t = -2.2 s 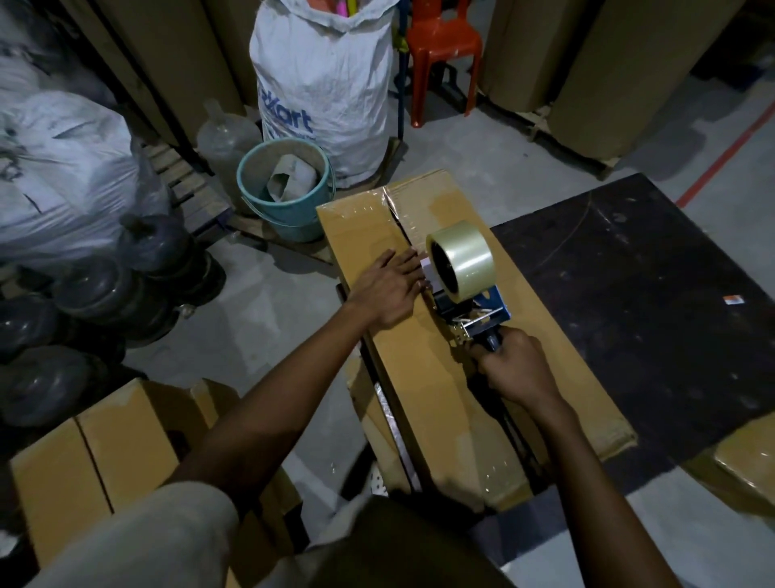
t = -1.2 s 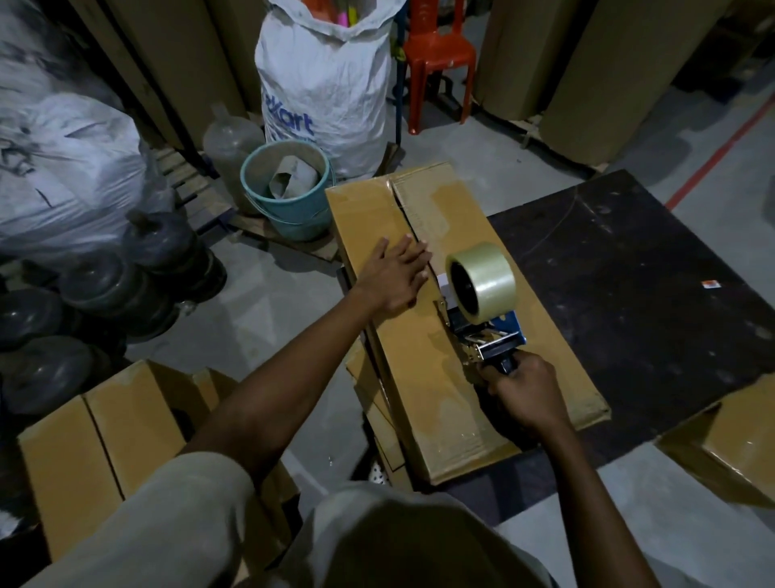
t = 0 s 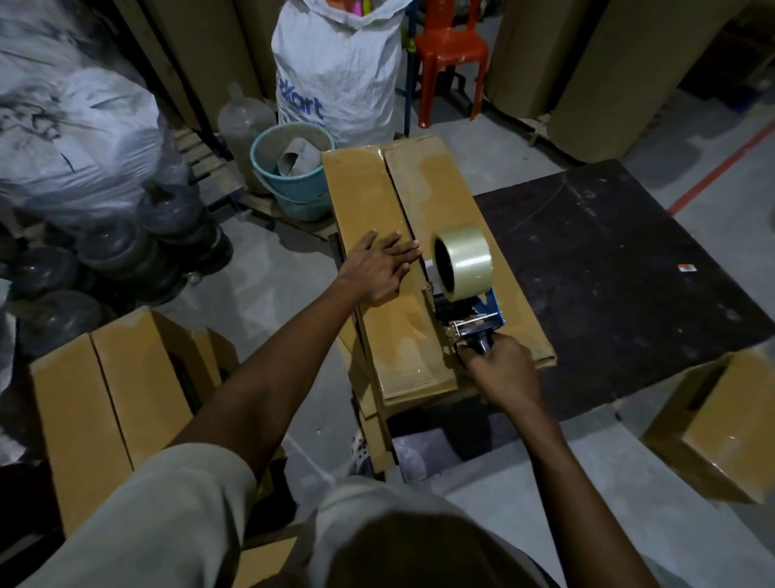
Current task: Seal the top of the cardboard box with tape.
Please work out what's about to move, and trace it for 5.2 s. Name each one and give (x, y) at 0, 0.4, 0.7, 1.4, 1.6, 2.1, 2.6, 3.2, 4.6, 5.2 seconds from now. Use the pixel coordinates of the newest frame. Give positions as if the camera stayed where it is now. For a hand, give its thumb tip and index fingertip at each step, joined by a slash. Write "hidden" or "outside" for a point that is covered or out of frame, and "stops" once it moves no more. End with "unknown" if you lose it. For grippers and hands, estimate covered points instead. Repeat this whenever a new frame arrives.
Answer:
long brown cardboard box: (426, 267) (430, 270) (429, 270) (430, 270) (431, 272) (432, 277) (434, 278) (438, 278) (441, 286) (445, 285)
blue tape dispenser with clear tape roll: (466, 290) (470, 290) (473, 289) (470, 314) (483, 330) (486, 339) (497, 353) (508, 367) (522, 419) (578, 398)
left hand: (407, 263)/(418, 246) (433, 374)/(429, 285) (433, 399)/(428, 294) (471, 393)/(422, 322) (458, 394)/(425, 320) (441, 388)/(437, 322) (445, 385)/(450, 316) (457, 397)/(456, 333) (470, 379)/(476, 359) (490, 376)/(484, 363)
right hand: (464, 349)/(476, 364) (466, 348)/(477, 362) (470, 351)/(481, 367) (485, 386)/(501, 398) (498, 410)/(513, 428) (497, 417)/(512, 436) (494, 431)/(513, 457) (497, 445)/(514, 467) (501, 485)/(513, 516) (548, 445)/(569, 447)

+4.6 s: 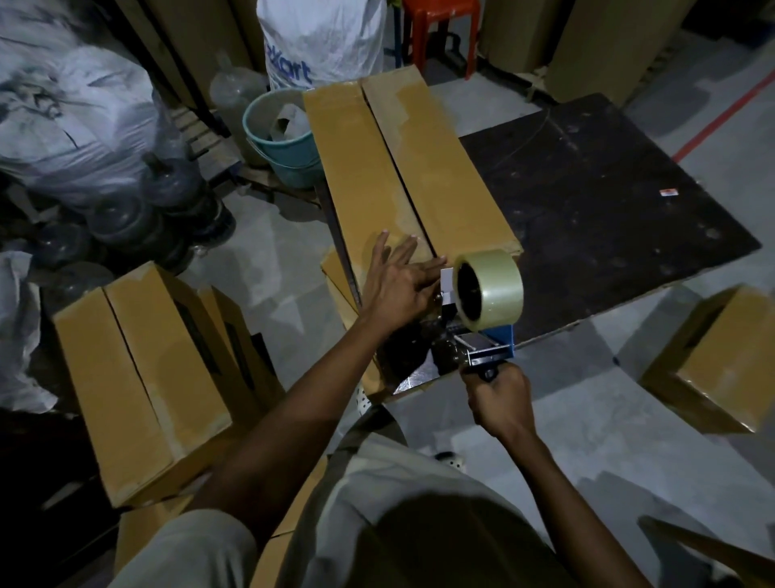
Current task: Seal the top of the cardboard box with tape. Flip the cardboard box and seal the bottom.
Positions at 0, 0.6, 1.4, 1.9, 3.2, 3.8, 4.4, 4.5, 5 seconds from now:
long brown cardboard box: (403, 194) (407, 195) (403, 183) (401, 182) (410, 189) (416, 204) (392, 180) (393, 169) (402, 193)
blue tape dispenser with clear tape roll: (484, 315) (546, 306) (539, 288) stops
left hand: (434, 279)/(442, 265) (455, 280)/(449, 268) (437, 281)/(428, 240) (443, 284)/(426, 239) (372, 147)/(377, 132) (373, 129)/(382, 115) (411, 158)/(425, 139) (442, 174)/(455, 147) (504, 307)/(510, 291)
right hand: (464, 372)/(473, 393) (515, 346)/(537, 349) (416, 257)/(430, 232) (422, 262)/(437, 241) (371, 153)/(395, 151) (387, 144)/(384, 114) (419, 156)/(415, 143) (457, 174)/(451, 156) (503, 309)/(537, 325)

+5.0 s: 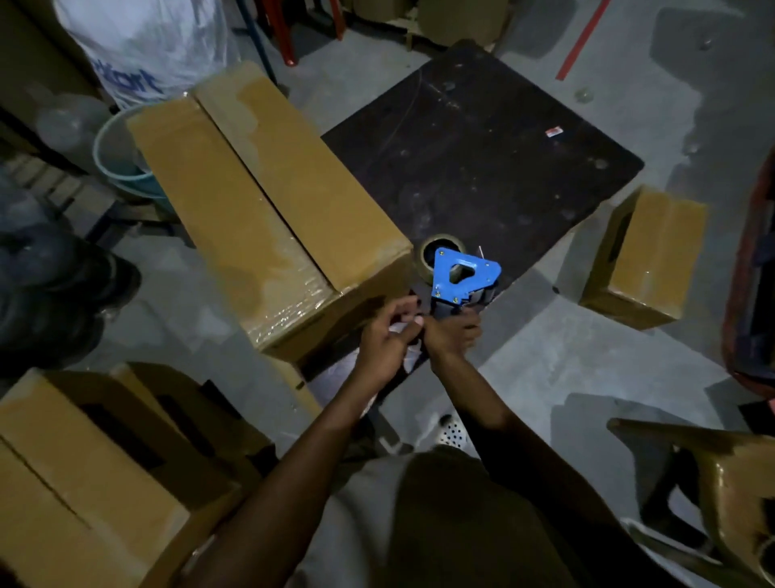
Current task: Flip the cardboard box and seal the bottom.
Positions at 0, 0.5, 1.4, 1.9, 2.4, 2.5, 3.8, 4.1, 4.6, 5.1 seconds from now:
blue tape dispenser with clear tape roll: (458, 276) (479, 264) (532, 288) (509, 285) (399, 275) (365, 277) (351, 243) (353, 242) (359, 238) (353, 243)
left hand: (419, 325)/(421, 305) (404, 318)/(427, 322) (451, 289)/(452, 294) (437, 341)/(443, 327) (338, 350)/(352, 352) (309, 339)/(316, 342) (233, 352)/(232, 358) (243, 369)/(240, 366) (289, 318)/(281, 301) (330, 335)/(320, 299)
right hand: (424, 314)/(463, 317) (447, 293)/(450, 303) (504, 380)/(492, 360) (495, 377)/(503, 377) (435, 353)/(437, 332) (409, 342)/(425, 322) (413, 252)/(426, 243) (412, 255)/(423, 241) (408, 257)/(426, 241) (409, 255)/(416, 240)

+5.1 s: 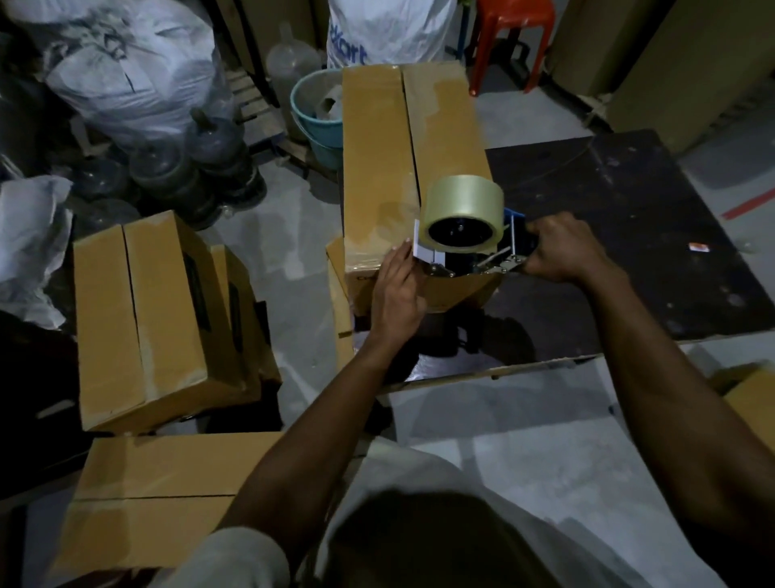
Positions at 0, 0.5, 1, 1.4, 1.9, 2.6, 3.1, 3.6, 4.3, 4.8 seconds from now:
long brown cardboard box: (417, 186) (419, 179) (442, 182) (442, 187) (444, 192) (453, 190) (450, 188) (445, 193) (439, 182) (422, 175)
blue tape dispenser with clear tape roll: (467, 230) (473, 230) (478, 234) (535, 232) (542, 234) (571, 243) (587, 248) (622, 278) (563, 280) (584, 270)
left hand: (407, 290)/(416, 258) (417, 281)/(426, 274) (422, 277)/(431, 264) (415, 283)/(428, 249) (472, 275)/(461, 240) (484, 264)/(467, 237) (483, 266)/(469, 240) (474, 262)/(463, 236) (517, 257)/(492, 242) (361, 259)/(344, 256)
right hand: (512, 259)/(525, 251) (511, 268)/(532, 263) (512, 267)/(529, 252) (566, 264)/(576, 246) (562, 273)/(574, 262) (596, 274)/(616, 261) (589, 293)/(628, 290) (648, 311)/(656, 299) (583, 324)/(601, 298) (476, 244)/(466, 233)

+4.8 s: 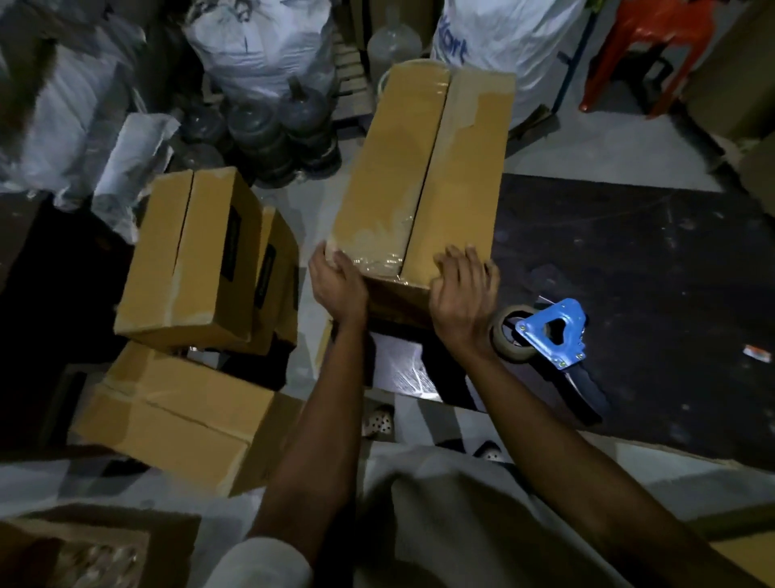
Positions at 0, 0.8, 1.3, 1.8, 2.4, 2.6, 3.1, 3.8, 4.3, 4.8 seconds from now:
long brown cardboard box: (423, 188) (407, 176) (414, 181) (429, 183) (501, 194) (531, 194) (519, 204) stops
blue tape dispenser with clear tape roll: (547, 339) (547, 339) (547, 339) (547, 339) (547, 339) (653, 354) (662, 358) (606, 275) (554, 268) (485, 265)
left hand: (334, 252)/(325, 245) (329, 239)/(336, 228) (450, 294)/(445, 292) (471, 270)/(478, 260) (555, 263)/(565, 255) (578, 267)/(592, 253) (526, 333)/(543, 337) (526, 213)/(552, 261) (480, 259)/(493, 275) (405, 267)/(414, 266)
right hand: (449, 272)/(444, 258) (442, 253)/(459, 244) (465, 266)/(519, 272) (490, 289)/(505, 275) (611, 303)/(631, 263) (609, 326)/(656, 330) (584, 342)/(590, 342) (530, 338)/(524, 326) (499, 323)/(509, 341) (465, 331)/(471, 339)

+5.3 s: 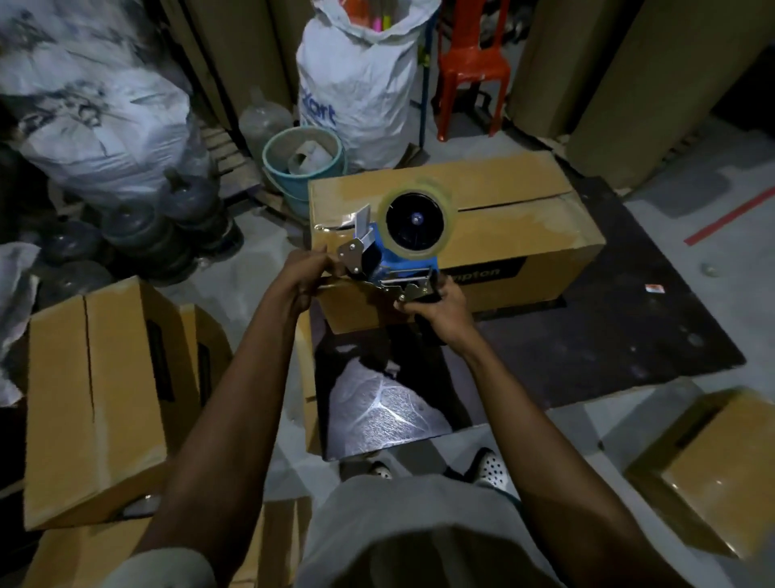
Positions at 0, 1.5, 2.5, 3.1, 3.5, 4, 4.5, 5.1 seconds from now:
long brown cardboard box: (451, 236) (451, 236) (451, 236) (481, 234) (483, 237) (478, 240) (488, 241) (489, 245)
blue tape dispenser with clear tape roll: (397, 246) (466, 293) (412, 289) (423, 285) (420, 287) (417, 280) (449, 324) (456, 329)
left hand: (335, 272)/(345, 263) (348, 227)/(344, 217) (349, 236)/(341, 226) (371, 220)/(381, 225) (368, 221)/(358, 234) (369, 224)/(359, 223) (370, 231)/(356, 223) (386, 243)/(351, 231)
right hand: (399, 315)/(412, 288) (467, 356)/(505, 371) (430, 351)/(440, 353) (432, 349)/(441, 355) (434, 357)/(445, 352) (428, 342)/(446, 352) (461, 393)/(475, 401) (462, 395)/(476, 406)

